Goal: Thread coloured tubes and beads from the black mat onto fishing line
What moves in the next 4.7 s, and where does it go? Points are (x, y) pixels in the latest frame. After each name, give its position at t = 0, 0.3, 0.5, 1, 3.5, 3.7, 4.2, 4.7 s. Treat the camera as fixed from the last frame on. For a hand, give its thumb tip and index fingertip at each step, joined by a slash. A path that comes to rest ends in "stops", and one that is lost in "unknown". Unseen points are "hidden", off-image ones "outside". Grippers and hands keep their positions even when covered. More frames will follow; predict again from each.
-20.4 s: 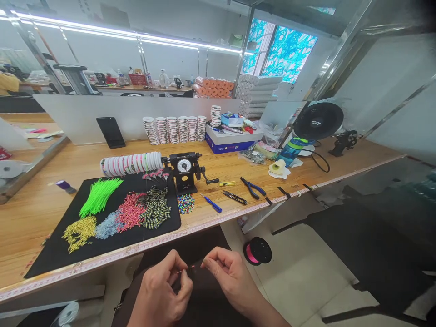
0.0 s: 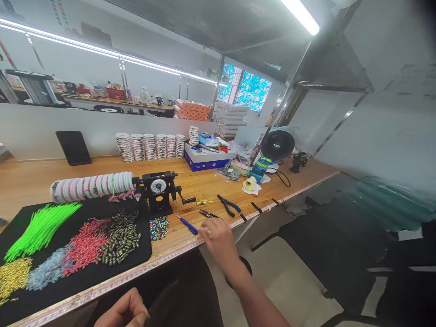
black thread snips: (209, 214) (209, 213) (210, 232) (158, 324) (208, 223) stops
thin green tube: hidden hidden hidden hidden outside (34, 248) (151, 299) (150, 298)
right hand: (200, 235)/(198, 234) (214, 216)/(209, 215) (213, 231)/(205, 231) (165, 317)/outside (160, 296)/(169, 307) (149, 299)/(153, 310) (143, 300)/(138, 309) (146, 296)/(141, 305)

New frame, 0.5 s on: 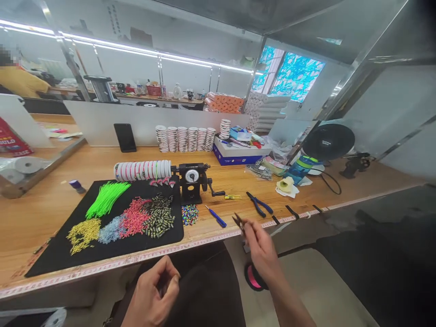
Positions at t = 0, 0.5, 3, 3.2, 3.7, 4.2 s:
black thread snips: (241, 227) (194, 298) (240, 217) stops
thin green tube: hidden hidden (82, 196) (104, 212) (187, 274) (186, 273)
left hand: (177, 276)/(172, 287) (179, 281)/(177, 292) (86, 195)/(85, 200) (124, 222)/(121, 235) (181, 301)/(176, 319) (187, 301)/(183, 315)
right hand: (244, 226)/(235, 225) (198, 293)/(196, 313) (194, 274)/(199, 285) (185, 274)/(187, 284) (181, 273)/(177, 279) (183, 270)/(178, 276)

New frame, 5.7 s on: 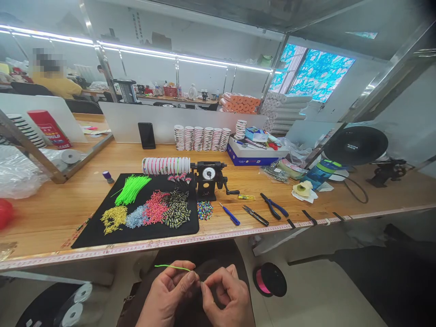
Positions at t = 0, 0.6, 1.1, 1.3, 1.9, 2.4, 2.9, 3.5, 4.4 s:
thin green tube: (174, 267) (173, 270) (176, 270) (174, 265) (174, 271) (171, 271) (176, 284) (181, 285) (186, 276)
thin fishing line: (200, 282) (198, 279) (198, 281) (196, 271) (199, 281) (200, 277) (207, 285) stops
left hand: (195, 274)/(192, 269) (197, 276)/(194, 281) (199, 275)/(196, 286) (190, 272)/(189, 280) (195, 279)/(194, 283) (192, 278)/(191, 280) (203, 285)/(207, 283) (207, 286)/(210, 283) (201, 276)/(203, 275)
right hand: (206, 285)/(206, 295) (203, 281)/(202, 291) (201, 301)/(192, 269) (196, 286)/(194, 265) (203, 288)/(191, 268) (205, 275)/(203, 285) (210, 281)/(211, 298) (210, 284)/(204, 292) (210, 281)/(212, 297)

